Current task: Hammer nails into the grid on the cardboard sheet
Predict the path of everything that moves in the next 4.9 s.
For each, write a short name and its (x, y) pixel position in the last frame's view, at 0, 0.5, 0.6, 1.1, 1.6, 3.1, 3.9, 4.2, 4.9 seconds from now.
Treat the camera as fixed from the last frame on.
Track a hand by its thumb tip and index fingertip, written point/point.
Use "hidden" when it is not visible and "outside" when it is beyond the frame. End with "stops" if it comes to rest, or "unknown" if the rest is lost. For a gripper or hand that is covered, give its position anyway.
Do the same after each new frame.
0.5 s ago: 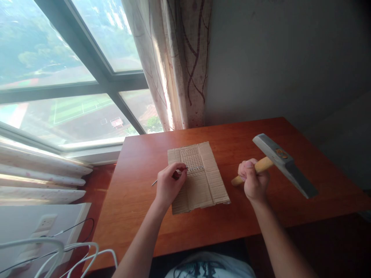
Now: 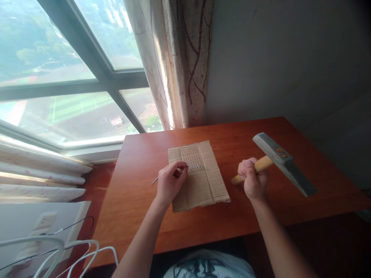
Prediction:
wooden-handled hammer: (262, 164) (239, 162) (232, 164) (220, 172) (220, 172) (252, 161) (260, 166) stops
small metal nail: (155, 181) (155, 181) (155, 181) (155, 181) (155, 181) hidden (157, 174) (167, 171) (183, 169)
left hand: (185, 169)/(187, 168) (186, 170)/(187, 169) (186, 171)/(188, 169) (186, 171)/(188, 170) (186, 171)/(187, 170) (164, 169)/(165, 164) (158, 177)/(159, 175) (168, 172)/(165, 170) (183, 170)/(184, 169)
right hand: (247, 161)/(249, 174) (230, 163)/(237, 173) (225, 167)/(233, 176) (210, 173)/(220, 181) (209, 174)/(218, 182) (240, 159)/(243, 171) (247, 164)/(248, 176) stops

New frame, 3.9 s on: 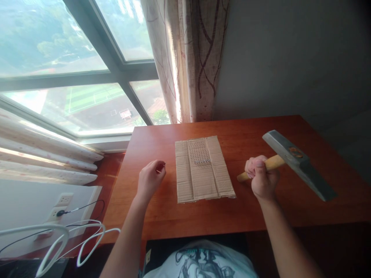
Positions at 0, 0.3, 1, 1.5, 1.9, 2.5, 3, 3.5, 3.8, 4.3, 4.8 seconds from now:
wooden-handled hammer: (271, 164) (271, 163) (269, 163) (269, 163) (245, 162) (226, 168) (223, 168) stops
small metal nail: (164, 164) (174, 162) (190, 161) (193, 162) (193, 162) (193, 163) (193, 164) (193, 164) (193, 163) hidden hidden
left hand: (165, 168)/(166, 166) (175, 163)/(172, 161) (190, 162)/(190, 162) (190, 163)/(193, 163) (190, 164)/(192, 164) (190, 164)/(192, 164) (190, 165)/(192, 164) (191, 165)/(191, 166) (191, 166)/(192, 163) (191, 167)/(192, 157) (191, 167)/(192, 158)
right hand: (257, 161)/(257, 173) (256, 160)/(256, 172) (254, 161)/(254, 172) (253, 160)/(254, 172) (235, 163)/(242, 171) (216, 169)/(227, 177) (214, 168)/(224, 176) (213, 169)/(222, 178) stops

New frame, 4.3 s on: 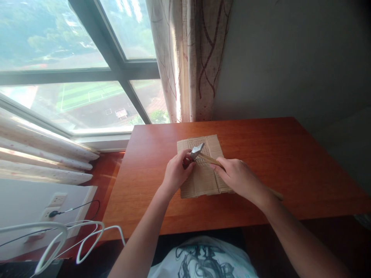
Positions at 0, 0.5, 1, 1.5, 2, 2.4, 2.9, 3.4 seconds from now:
wooden-handled hammer: (222, 165) (223, 166) (224, 166) (226, 168) (241, 155) (244, 156) (237, 157) (235, 158)
left hand: (191, 164)/(193, 155) (191, 164)/(193, 156) (192, 164)/(193, 156) (192, 164)/(193, 156) (191, 163)/(194, 156) (169, 158)/(170, 155) (177, 170)/(179, 167) (177, 169)/(180, 166)
right hand: (212, 165)/(220, 173) (212, 166)/(220, 173) (214, 166)/(222, 174) (217, 168)/(225, 175) (234, 156)/(234, 160) (240, 156)/(238, 152) (234, 155)/(234, 147) (231, 154)/(230, 147)

